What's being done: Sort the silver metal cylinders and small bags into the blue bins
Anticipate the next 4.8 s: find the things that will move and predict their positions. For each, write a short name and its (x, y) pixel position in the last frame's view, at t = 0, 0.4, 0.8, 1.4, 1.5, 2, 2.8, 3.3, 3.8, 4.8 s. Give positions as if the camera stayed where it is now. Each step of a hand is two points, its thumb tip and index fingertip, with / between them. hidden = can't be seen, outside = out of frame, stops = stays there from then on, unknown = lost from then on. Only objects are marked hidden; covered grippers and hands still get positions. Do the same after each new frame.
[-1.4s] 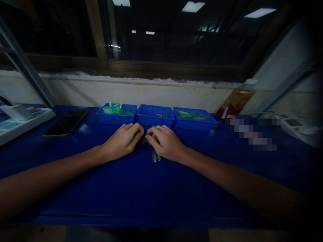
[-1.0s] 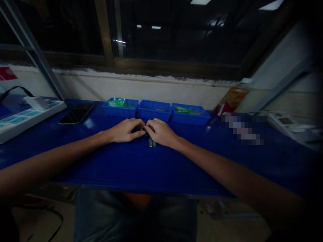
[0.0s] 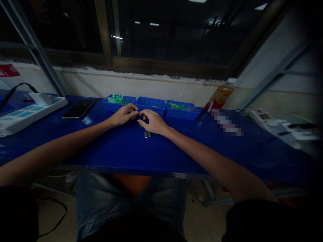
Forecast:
silver metal cylinder: (139, 114) (139, 113) (142, 112) (145, 106) (154, 101) hidden hidden hidden hidden hidden
silver metal cylinder: hidden hidden (141, 125) (141, 125) (141, 125) (139, 119) (139, 114) stops
left hand: (138, 112)/(138, 110) (138, 113)/(137, 108) (140, 114)/(139, 112) (140, 115)/(141, 117) (140, 121)/(144, 120) (137, 118)/(138, 117) (138, 116)/(139, 113) (138, 112)/(137, 115) (137, 111)/(138, 112) (137, 113)/(136, 118)
right hand: (139, 120)/(139, 117) (140, 117)/(138, 114) (142, 112)/(142, 117) (147, 107)/(148, 109) (154, 103)/(154, 106) (144, 111)/(146, 111) (141, 112)/(142, 116) (140, 114)/(140, 114) (139, 115)/(140, 111) (140, 116)/(139, 114)

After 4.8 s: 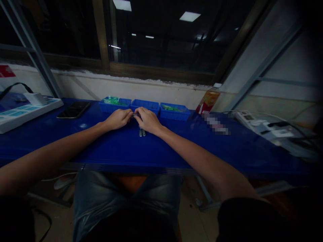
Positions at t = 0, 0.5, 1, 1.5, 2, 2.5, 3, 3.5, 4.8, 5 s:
silver metal cylinder: (134, 115) (134, 114) (134, 112) (135, 112) (142, 106) hidden hidden hidden hidden hidden
silver metal cylinder: (140, 127) (140, 127) (140, 127) (140, 127) (140, 127) (138, 126) (135, 119) (135, 116) (135, 112) (135, 112)
left hand: (132, 114)/(131, 119) (133, 116)/(135, 111) (133, 113)/(131, 116) (132, 114)/(134, 112) (134, 119)/(136, 112) (136, 125)/(136, 124) (134, 120)/(134, 120) (134, 114)/(133, 117) (133, 113)/(135, 111) (132, 112)/(133, 113)
right hand: (135, 116)/(134, 114) (136, 113)/(137, 116) (136, 116)/(134, 113) (136, 113)/(136, 113) (144, 109)/(144, 107) (148, 108)/(149, 109) (137, 114)/(138, 117) (136, 117)/(137, 117) (136, 113)/(136, 114) (135, 116)/(136, 112)

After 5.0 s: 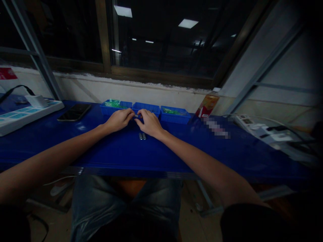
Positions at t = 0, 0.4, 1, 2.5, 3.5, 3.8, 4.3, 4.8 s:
silver metal cylinder: (136, 116) (136, 114) (143, 110) hidden hidden hidden hidden hidden
silver metal cylinder: (141, 136) (141, 136) (141, 136) (136, 119) (137, 115) stops
left hand: (133, 115)/(134, 116) (134, 116)/(136, 112) (139, 123)/(139, 121) (134, 116)/(133, 120) (135, 115)/(136, 112) (134, 115)/(136, 114) (135, 117)/(137, 111) (136, 117)/(136, 116)
right hand: (136, 119)/(137, 115) (138, 115)/(138, 116) (145, 111)/(146, 111) (137, 121)/(137, 118) (138, 117)/(139, 116) stops

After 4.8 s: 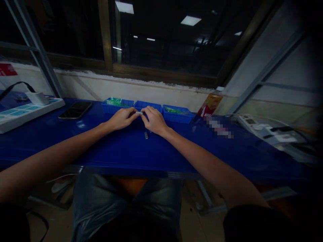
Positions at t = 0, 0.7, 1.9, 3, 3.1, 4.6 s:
silver metal cylinder: (146, 135) (143, 129) (139, 113) (138, 113) (138, 112) hidden
silver metal cylinder: (150, 130) (150, 130) hidden hidden hidden (139, 120)
left hand: (139, 116)/(138, 115) (142, 128)/(144, 128) (136, 113)/(137, 113) (137, 112)/(136, 115) (137, 114)/(138, 111) (138, 124)/(140, 124)
right hand: (142, 115)/(141, 113) (154, 108)/(156, 109) (140, 117)/(140, 112) (140, 116)/(139, 114) (141, 114)/(140, 114) (142, 117)/(141, 116)

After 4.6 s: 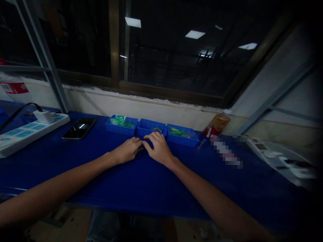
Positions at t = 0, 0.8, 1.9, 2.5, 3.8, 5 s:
silver metal cylinder: (142, 145) (139, 143) (147, 141) (158, 128) hidden hidden
blue plastic bin: (152, 129) (152, 129) (152, 129) (152, 129) (154, 135) (149, 138)
pile of silver metal cylinders: (155, 130) (155, 130) (155, 130) (155, 130) (154, 136) (145, 140)
left hand: (140, 148)/(142, 147) (135, 141)/(138, 134) (147, 139)/(148, 139) (146, 136)/(147, 138) (152, 143)/(152, 128) (145, 145)/(149, 131)
right hand: (144, 142)/(144, 140) (143, 147)/(142, 143) (150, 141)/(148, 145) (157, 131)/(160, 129) (159, 142)/(162, 142) (146, 145)/(148, 132)

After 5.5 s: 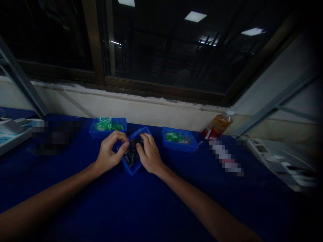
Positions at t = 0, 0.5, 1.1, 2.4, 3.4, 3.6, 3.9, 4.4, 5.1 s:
blue plastic bin: (135, 151) (139, 141) (139, 140) (144, 152) (141, 145) (139, 139) (139, 124) (143, 124) (146, 130)
pile of silver metal cylinders: (133, 152) hidden hidden hidden (142, 167) (137, 166) (135, 163) (138, 162) (142, 167)
left hand: (128, 143)/(127, 142) (137, 157)/(140, 151) (142, 152)/(134, 131) (153, 175)/(148, 145) (142, 166)/(142, 148) (135, 154)/(132, 141) (126, 103)/(127, 110) (155, 158)/(157, 147) (155, 163)/(158, 150)
right hand: (137, 145)/(138, 135) (133, 143)/(140, 136) (141, 137)/(145, 132) unknown

